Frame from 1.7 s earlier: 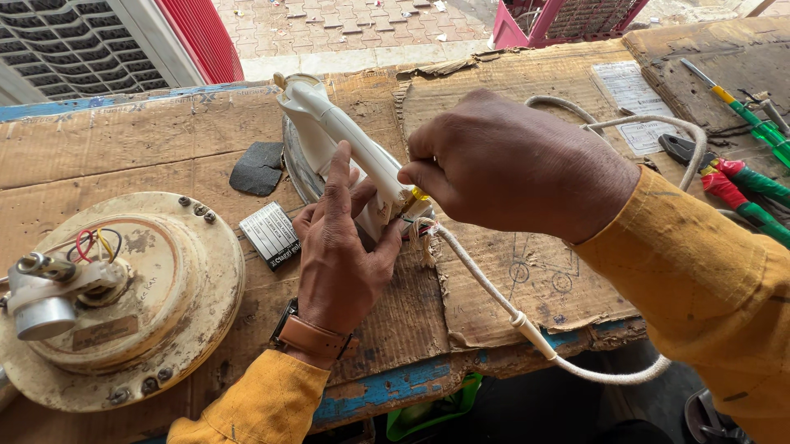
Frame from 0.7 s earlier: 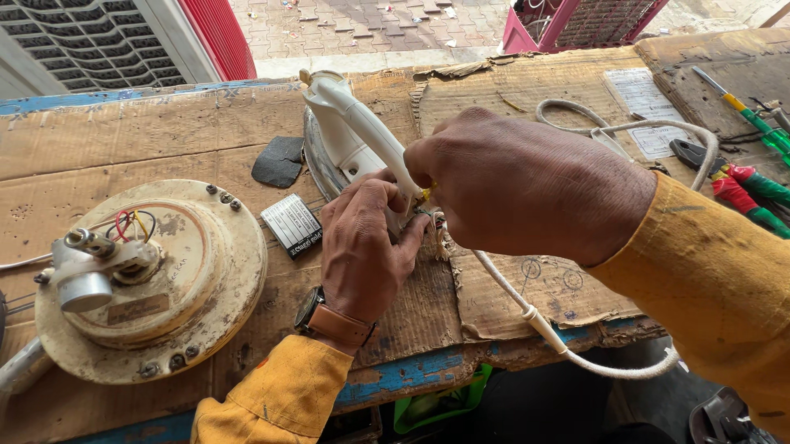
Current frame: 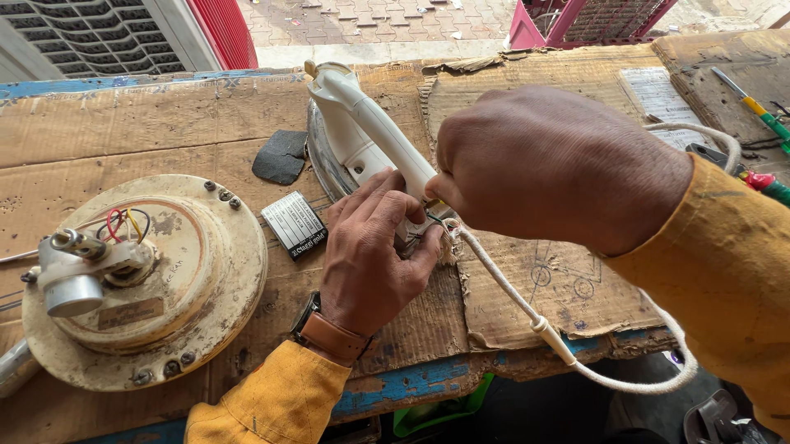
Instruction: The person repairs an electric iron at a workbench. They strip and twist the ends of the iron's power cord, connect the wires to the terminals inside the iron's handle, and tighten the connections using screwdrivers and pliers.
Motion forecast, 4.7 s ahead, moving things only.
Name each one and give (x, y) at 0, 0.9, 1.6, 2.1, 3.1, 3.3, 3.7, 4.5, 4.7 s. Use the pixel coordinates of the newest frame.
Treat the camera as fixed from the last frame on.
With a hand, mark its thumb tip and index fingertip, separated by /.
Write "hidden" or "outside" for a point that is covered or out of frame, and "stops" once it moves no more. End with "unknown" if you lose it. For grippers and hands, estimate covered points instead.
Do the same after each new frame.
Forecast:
yellow tester screwdriver: (431, 201) (499, 207) (471, 222) (461, 228) (494, 227) (518, 222) (520, 230) (532, 228) (514, 233)
white braided power cord with plug: (543, 327) (524, 305) (591, 248) (594, 244) (593, 242) (487, 277) (496, 286) (485, 290) (485, 290)
left hand: (439, 232)/(416, 217) (392, 216)/(387, 170) (391, 217)/(386, 169) (393, 217)/(389, 170) (394, 217)/(388, 171) (393, 217)/(390, 169) (386, 214)/(388, 167) (394, 215)/(386, 169) (394, 216)/(384, 171)
right hand: (433, 190)/(460, 184) (463, 211)/(468, 201) (437, 213)/(441, 201) (436, 219)/(443, 210) (458, 213)/(460, 202) (472, 213)/(470, 207) (479, 232)/(471, 219) (482, 212)/(479, 197) (475, 228)/(473, 204)

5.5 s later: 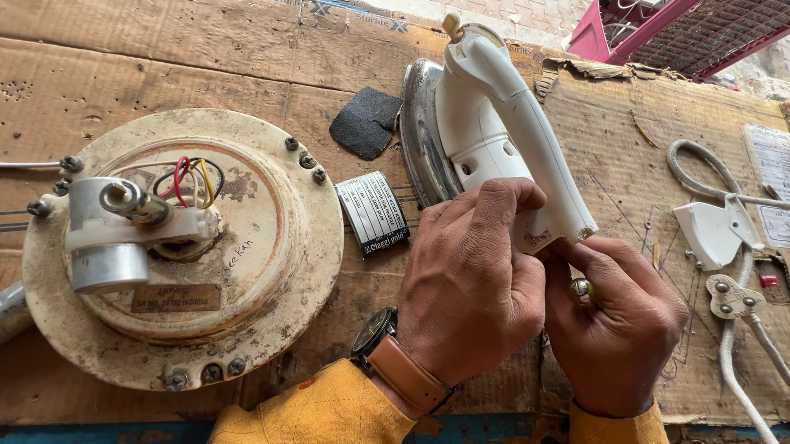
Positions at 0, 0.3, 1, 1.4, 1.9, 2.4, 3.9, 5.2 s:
yellow tester screwdriver: (583, 292) (578, 293) (618, 315) outside outside outside (701, 254) (703, 260)
white braided power cord with plug: (728, 358) (730, 363) outside (643, 388) stops
left hand: (515, 256)/(532, 196) (514, 255)/(533, 194) (538, 268)/(543, 204) (533, 260)/(537, 199) (537, 255)/(537, 172) (536, 250)/(524, 142) (534, 251)/(524, 139) (521, 232)/(532, 141)
right hand: (551, 254)/(566, 235) (546, 264)/(553, 239) (549, 275)/(538, 251) (696, 265)/(700, 205) (673, 240)/(731, 205) (654, 242)/(683, 211) (610, 198)/(626, 204) (615, 199)/(640, 207)

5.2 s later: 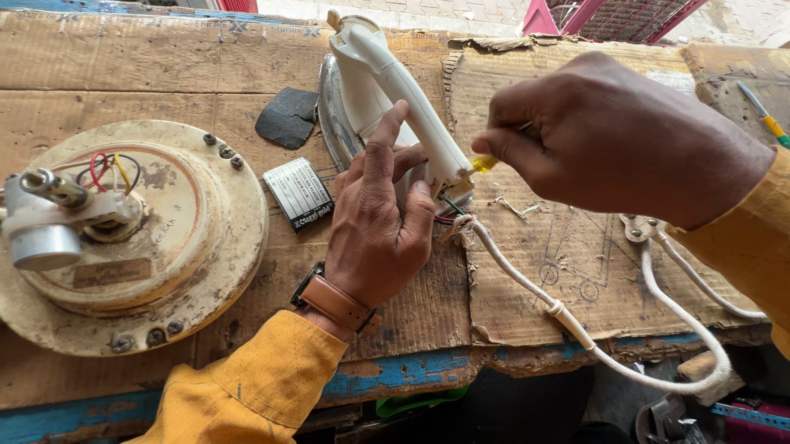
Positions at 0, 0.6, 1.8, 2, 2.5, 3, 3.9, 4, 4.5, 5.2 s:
white electric iron: (383, 117) (386, 113) (389, 111) (386, 115) (392, 107) (393, 101) (390, 102) (390, 106) (392, 110) (382, 105)
yellow tester screwdriver: (486, 162) (491, 154) (593, 142) (561, 188) (544, 203) stops
green-handled screwdriver: (774, 127) (774, 127) (774, 127) (774, 127) (774, 127) (599, 141) (518, 147) (513, 147) (513, 128) (533, 127)
left hand: (419, 187)/(401, 105) (418, 186)/(397, 104) (405, 193)/(378, 110) (400, 196)/(373, 114) (418, 191)/(396, 101) (420, 183)/(399, 89) stops
right hand: (487, 145)/(515, 149) (485, 139)/(504, 148) (557, 172)/(553, 157) (565, 223)/(574, 190) outside unknown

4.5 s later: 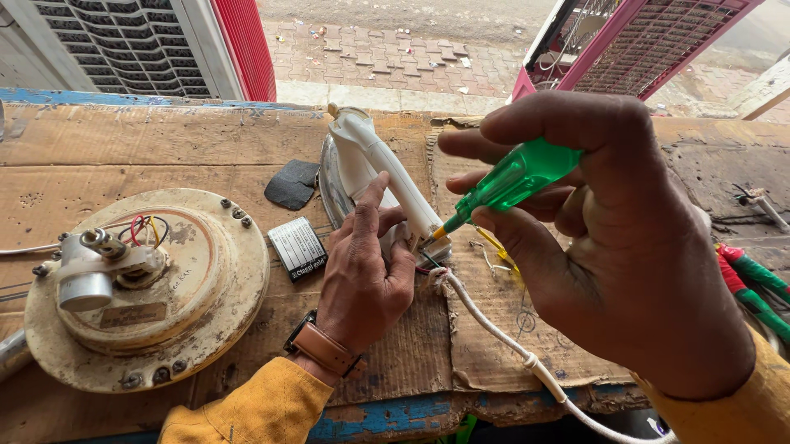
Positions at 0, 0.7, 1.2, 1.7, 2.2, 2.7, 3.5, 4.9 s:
white electric iron: (377, 185) (368, 182) (362, 179) (363, 181) (363, 179) (363, 176) (369, 176) (375, 181)
green-handled screwdriver: (491, 194) (446, 199) (406, 197) (423, 207) (442, 194) (452, 175) (452, 201) (466, 183)
left hand: (400, 246)/(380, 173) (403, 247)/(378, 170) (402, 247)/(379, 172) (400, 245)/(374, 170) (399, 245)/(375, 171) (398, 247)/(376, 170) (396, 251)/(375, 172) (386, 256)/(378, 174)
right hand: (479, 217)/(510, 125) (446, 223)/(497, 165) (432, 213)/(488, 174) (449, 235)/(461, 186) (484, 233)/(445, 177) (525, 262)/(436, 231) (565, 260)/(490, 206) (468, 226)/(516, 209)

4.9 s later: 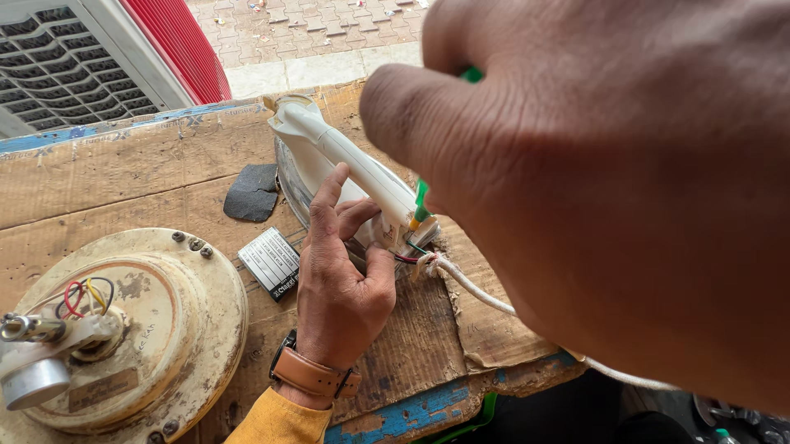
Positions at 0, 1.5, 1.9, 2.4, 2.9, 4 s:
white electric iron: (339, 175) (349, 189) (352, 185) (355, 183) (356, 181) (353, 176)
green-handled screwdriver: (427, 191) (584, 131) (670, 123) (629, 139) stops
small metal screw: hidden hidden hidden (569, 193) (569, 193) (524, 181)
left hand: (372, 252)/(341, 166) (357, 239)/(338, 168) (359, 242)/(338, 168) (367, 235)/(340, 168) (392, 234)/(339, 169) (396, 232)/(342, 167)
right hand: (449, 215)/(499, 186) (601, 140)/(614, 114) (687, 135)/(712, 119) (611, 181)/(615, 157) (621, 190)/(608, 174) (540, 190)/(538, 180)

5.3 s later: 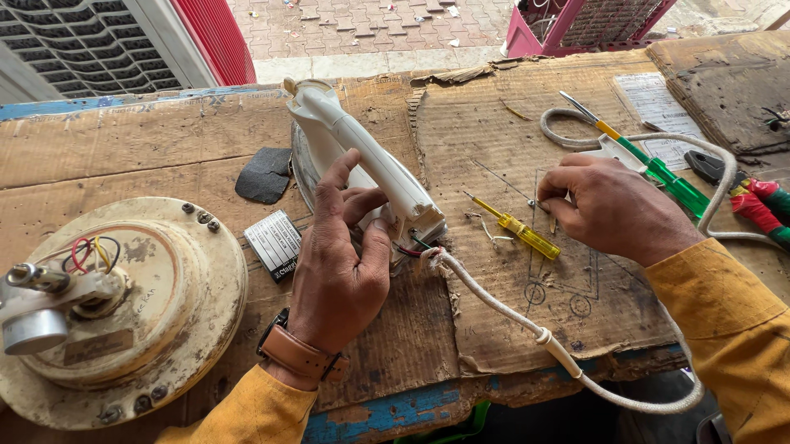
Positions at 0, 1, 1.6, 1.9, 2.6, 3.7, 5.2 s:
white electric iron: (355, 163) (358, 165) (361, 168) (361, 168) (359, 169) (362, 170) (363, 179)
white braided power cord with plug: (544, 337) (544, 337) (544, 337) (544, 337) (544, 337) (544, 337) (618, 420)
left hand: (376, 227)/(353, 154) (371, 230)/(351, 154) (367, 235)/(352, 156) (368, 234)/(348, 157) (366, 235)/(346, 157) (366, 240)/(348, 160) (351, 211)/(350, 184)
right hand: (548, 204)/(547, 200) (699, 177)/(708, 164) (638, 212)/(642, 199) (640, 210)/(644, 201) (621, 232)/(627, 223) (622, 233)/(628, 225) (393, 276)/(415, 252)

